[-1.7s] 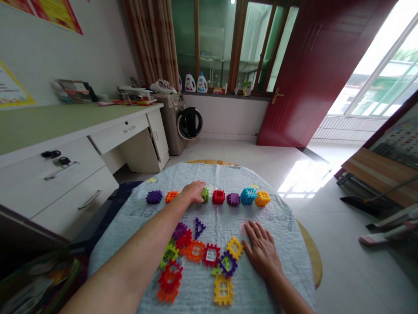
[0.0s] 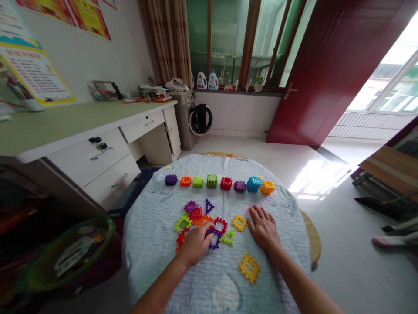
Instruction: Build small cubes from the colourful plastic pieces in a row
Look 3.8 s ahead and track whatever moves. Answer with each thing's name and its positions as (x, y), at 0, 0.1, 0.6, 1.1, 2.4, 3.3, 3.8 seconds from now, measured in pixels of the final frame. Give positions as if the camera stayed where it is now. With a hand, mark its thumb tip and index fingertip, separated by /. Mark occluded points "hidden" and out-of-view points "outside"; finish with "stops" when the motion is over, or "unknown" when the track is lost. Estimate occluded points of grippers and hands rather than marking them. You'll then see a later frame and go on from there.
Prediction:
dark purple square piece: (214, 237) (211, 240) (210, 243) (210, 243) (213, 248) (212, 248) (173, 189)
dark purple triangle piece: (208, 207) (208, 207) (208, 207) (208, 207) (212, 245) (187, 207) (176, 191)
left hand: (211, 235)/(216, 230) (208, 239)/(214, 231) (198, 232)/(203, 232) (210, 256)/(216, 240) (209, 244)/(218, 245) (209, 257)/(214, 244) (173, 197)/(178, 189)

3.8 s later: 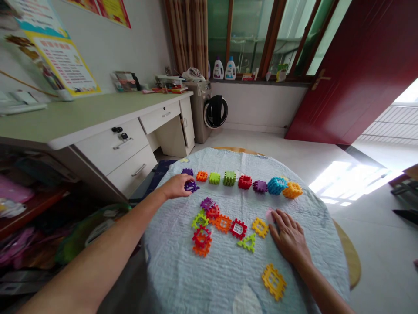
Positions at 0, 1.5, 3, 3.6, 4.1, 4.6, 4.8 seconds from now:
dark purple square piece: (191, 185) (189, 173) stops
dark purple triangle piece: (193, 187) (188, 171) (184, 172) stops
light purple toothed piece: (207, 204) (207, 204) (207, 204) (206, 205) (205, 208) (198, 205) (199, 207)
left hand: (190, 193)/(195, 184) (183, 178)/(193, 169) (208, 213)/(208, 202) (205, 212)/(207, 201) (207, 214)/(208, 201) (199, 209)/(202, 199) (202, 209)/(204, 201)
right hand: (271, 225)/(272, 212) (272, 226)/(272, 212) (265, 216)/(265, 207) stops

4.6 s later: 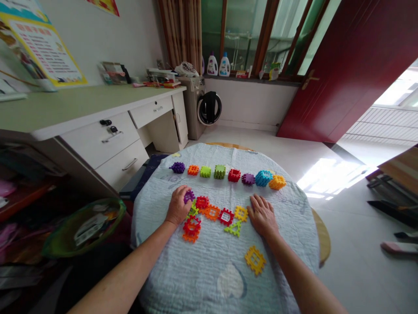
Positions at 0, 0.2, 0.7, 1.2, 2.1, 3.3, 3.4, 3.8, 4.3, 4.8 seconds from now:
red square piece with round hole: (192, 226) (192, 226) (192, 226) (192, 226) (192, 226) (190, 228) (190, 229) (226, 188) (235, 173) (235, 173)
small red toothed piece: (202, 202) (202, 202) (202, 202) (202, 202) (202, 202) (190, 225) (190, 226) (226, 187) (235, 172) (235, 171)
left hand: (189, 200)/(192, 190) (192, 200)/(194, 192) (199, 208)/(202, 198) (199, 207)/(200, 196) (186, 194)/(189, 190) (187, 198)/(191, 195) (187, 198)/(191, 195) (188, 199)/(191, 194) (188, 198)/(191, 194) (191, 199)/(193, 192)
right hand: (249, 207)/(250, 198) (249, 207)/(250, 197) (249, 206)/(250, 197) (249, 206)/(250, 197) (218, 203)/(214, 193) (187, 236)/(191, 221) (189, 235)/(190, 222) (225, 195)/(224, 182) (236, 177)/(235, 167) (235, 177)/(235, 165)

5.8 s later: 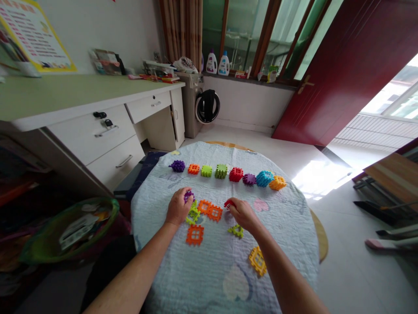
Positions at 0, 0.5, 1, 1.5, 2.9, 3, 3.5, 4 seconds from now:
red square window piece: (229, 204) (228, 204) (239, 174) stops
right hand: (230, 207)/(226, 208) (227, 206)/(230, 197) (239, 182)/(236, 171) (239, 174)/(234, 168) (251, 207)/(249, 204) (251, 207)/(249, 204) (251, 207)/(248, 206) (252, 210)/(247, 211)

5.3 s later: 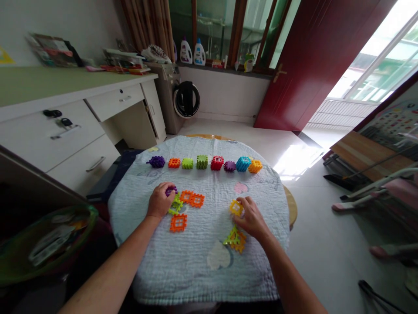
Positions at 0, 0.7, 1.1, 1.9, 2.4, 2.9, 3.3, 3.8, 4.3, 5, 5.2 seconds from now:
yellow square window piece: (238, 242) (238, 242) (238, 242) (235, 238) (229, 216) (227, 199) (224, 199) (224, 208) (228, 188) (233, 186) (253, 167)
yellow square frame piece: (236, 208) (232, 205) (231, 206) (235, 233) (230, 211) (234, 194) (227, 189) (228, 188) (229, 188) (233, 188) (253, 169)
lime green triangle piece: (233, 237) (227, 226) (208, 204) stops
right hand: (238, 218)/(236, 204) (230, 231)/(221, 223) (227, 206)/(224, 194) (235, 242)/(235, 234) (228, 218)/(228, 210) (232, 196)/(232, 190) (224, 200)/(224, 202) (222, 213)/(223, 203) (226, 192)/(230, 186) (233, 190)/(234, 182) (251, 175)/(252, 166)

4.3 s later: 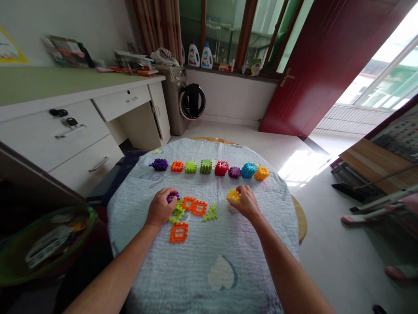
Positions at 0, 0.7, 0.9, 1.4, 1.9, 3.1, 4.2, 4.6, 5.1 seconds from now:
yellow square window piece: (233, 197) (238, 195) (261, 175) (264, 168) stops
yellow square frame piece: (234, 196) (238, 197) (261, 177) (263, 170) stops
lime green square piece: (177, 215) (177, 215) (177, 215) (177, 215) (177, 215) (177, 215) (176, 217) (165, 221) (179, 208)
left hand: (175, 197)/(177, 194) (175, 197)/(177, 194) (176, 197)/(177, 194) (175, 196)/(177, 194) (175, 196)/(176, 194) (167, 190)/(172, 189) (169, 226)/(179, 206) (164, 228)/(167, 214) (179, 212)/(180, 201)
right hand: (231, 200)/(235, 194) (238, 199)/(239, 190) (258, 183)/(259, 173) (266, 174)/(262, 166) (264, 175)/(259, 167) (215, 213)/(209, 206) (216, 215)/(210, 208) (216, 217)/(210, 208) (217, 215)/(212, 205)

